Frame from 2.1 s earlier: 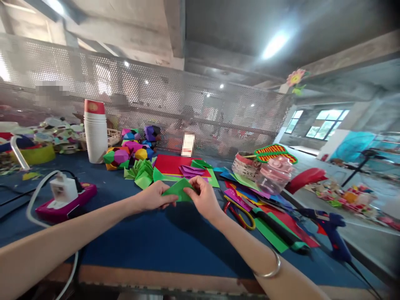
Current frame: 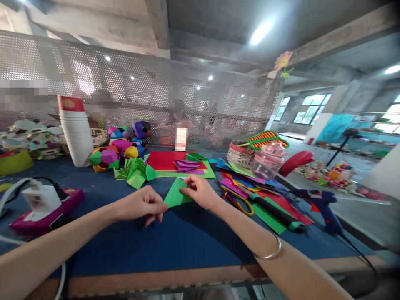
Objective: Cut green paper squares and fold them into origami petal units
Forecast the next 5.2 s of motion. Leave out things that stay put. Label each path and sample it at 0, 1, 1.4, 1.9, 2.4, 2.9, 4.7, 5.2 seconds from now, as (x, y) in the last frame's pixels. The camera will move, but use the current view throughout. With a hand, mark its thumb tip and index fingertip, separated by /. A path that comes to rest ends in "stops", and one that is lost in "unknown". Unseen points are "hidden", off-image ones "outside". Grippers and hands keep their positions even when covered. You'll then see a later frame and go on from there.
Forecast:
green origami paper sheet: (176, 195) (168, 223) (168, 222) (164, 226) (167, 225) (168, 225) (161, 230) (160, 240)
scissors with red and yellow handles: (236, 199) (227, 201) (201, 196) (160, 207) (184, 191) (180, 191) (161, 208) (144, 217)
left hand: (171, 208)/(158, 225) (166, 216)/(169, 222) (162, 237)/(172, 218) (159, 241)/(169, 224) (160, 240)/(168, 222) (161, 240)/(170, 220) (157, 225)/(177, 190) (157, 213)/(180, 192)
right hand: (179, 189)/(184, 187) (229, 200)/(229, 197) (199, 195)/(202, 191) (163, 206)/(167, 201) (183, 188)/(185, 186) (177, 185)/(181, 184) (163, 195)/(162, 204) (142, 209)/(138, 216)

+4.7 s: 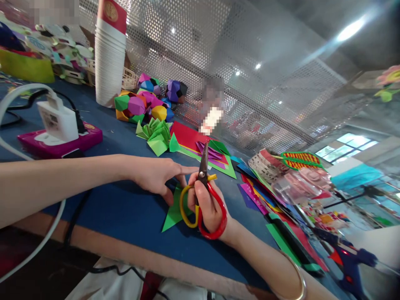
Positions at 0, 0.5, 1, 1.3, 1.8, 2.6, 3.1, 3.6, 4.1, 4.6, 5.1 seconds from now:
green origami paper sheet: (176, 212) (171, 219) (174, 216) (182, 208) (185, 206) (185, 199) (190, 204) (191, 206) (189, 212) (190, 209) (193, 198)
scissors with red and yellow handles: (202, 198) (185, 205) (192, 201) (225, 190) (243, 190) (249, 199) stops
left hand: (172, 204)/(204, 177) (175, 190)/(205, 179) (170, 195)/(195, 184) (171, 204)/(203, 173) (171, 205)/(204, 174) (188, 177)/(201, 164) (193, 184)/(204, 170) (207, 199)/(210, 190) (202, 209)/(206, 189) (202, 197)/(206, 186) (188, 184)/(197, 172)
right hand: (196, 179)/(189, 187) (172, 186)/(164, 191) (184, 181)/(178, 185) (220, 172)/(214, 178) (237, 184)/(240, 182) (198, 203)/(199, 185) (205, 203)/(198, 187) (206, 202)/(200, 192) (207, 204)/(199, 190) (213, 206)/(202, 192) (221, 208)/(209, 212)

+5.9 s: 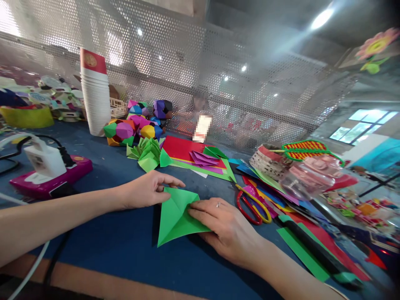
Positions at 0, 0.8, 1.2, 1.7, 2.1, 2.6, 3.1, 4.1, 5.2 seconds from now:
green origami paper sheet: (179, 215) (187, 214) (190, 211) (188, 215) (186, 215) (186, 216) (185, 217) (184, 222) (188, 215)
left hand: (174, 199)/(186, 188) (174, 279)/(197, 221) (181, 255)/(191, 220) (159, 224)/(177, 220) (170, 208)/(177, 201) (167, 232)/(176, 228) (174, 221)/(173, 222) (168, 214)/(171, 210) (177, 203)/(167, 223)
right hand: (197, 225)/(187, 213) (196, 228)/(189, 219) (202, 224)/(196, 216) (200, 227)/(200, 231) (198, 213)/(199, 202) (201, 223)/(199, 229) (200, 227)/(205, 241) (190, 219)/(203, 218) (197, 209)/(204, 224)

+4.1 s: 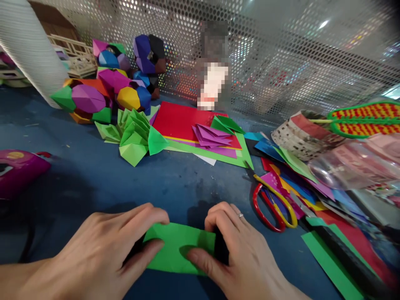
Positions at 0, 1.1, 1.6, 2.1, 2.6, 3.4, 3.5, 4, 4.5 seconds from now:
green origami paper sheet: (179, 248) (183, 246) (180, 248) (179, 254) (178, 261) (185, 259) (186, 257) (192, 255) (196, 254)
left hand: (157, 234)/(162, 227) (166, 231)/(153, 255) (167, 235)/(146, 260) (165, 241)/(146, 261) (160, 245)/(147, 263) (154, 271)/outside (155, 270)/(191, 297) (163, 281)/outside (152, 270)/(192, 288)
right hand: (187, 247)/(207, 238) (197, 244)/(207, 250) (199, 242)/(207, 254) (200, 240)/(207, 255) (199, 239)/(204, 254) (197, 238)/(200, 252) (197, 241)/(199, 250) (187, 253)/(192, 227) (198, 258)/(192, 216)

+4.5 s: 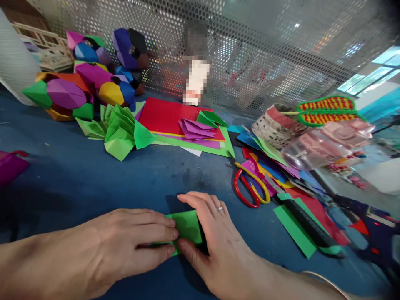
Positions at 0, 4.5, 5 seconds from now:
green origami paper sheet: (183, 230) (146, 244) (145, 244)
left hand: (143, 249)/(180, 257) (136, 229)/(176, 217) (131, 228)/(177, 222)

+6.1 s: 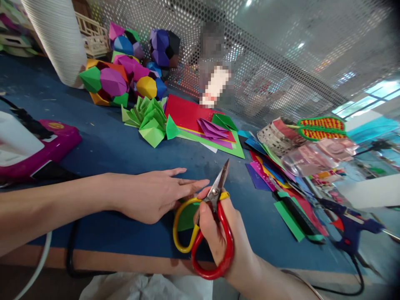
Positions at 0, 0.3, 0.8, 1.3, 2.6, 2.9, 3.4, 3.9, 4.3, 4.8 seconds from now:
green origami paper sheet: (187, 216) (191, 212) (190, 217) (185, 219) (201, 210) (201, 210) (204, 212) (204, 212) (203, 209) (199, 217)
scissors with red and yellow handles: (208, 219) (222, 222) (215, 217) (208, 213) (239, 200) (250, 198) (271, 192) (275, 195) stops
left hand: (177, 203)/(212, 191) (181, 205)/(209, 188) (178, 204)/(211, 192) (175, 205)/(203, 205) (179, 203)/(220, 192) (176, 203)/(215, 198) (179, 203)/(215, 180) (192, 178)/(206, 166) (193, 174)/(200, 161) (203, 235)/(214, 168)
right hand: (201, 202)/(198, 201) (213, 199)/(211, 201) (203, 199)/(203, 198) (191, 204)/(192, 201) (225, 188)/(225, 187) (237, 186)/(236, 184) (255, 183)/(256, 180) (213, 223)/(207, 185) (213, 199)/(203, 191) (212, 200)/(201, 204)

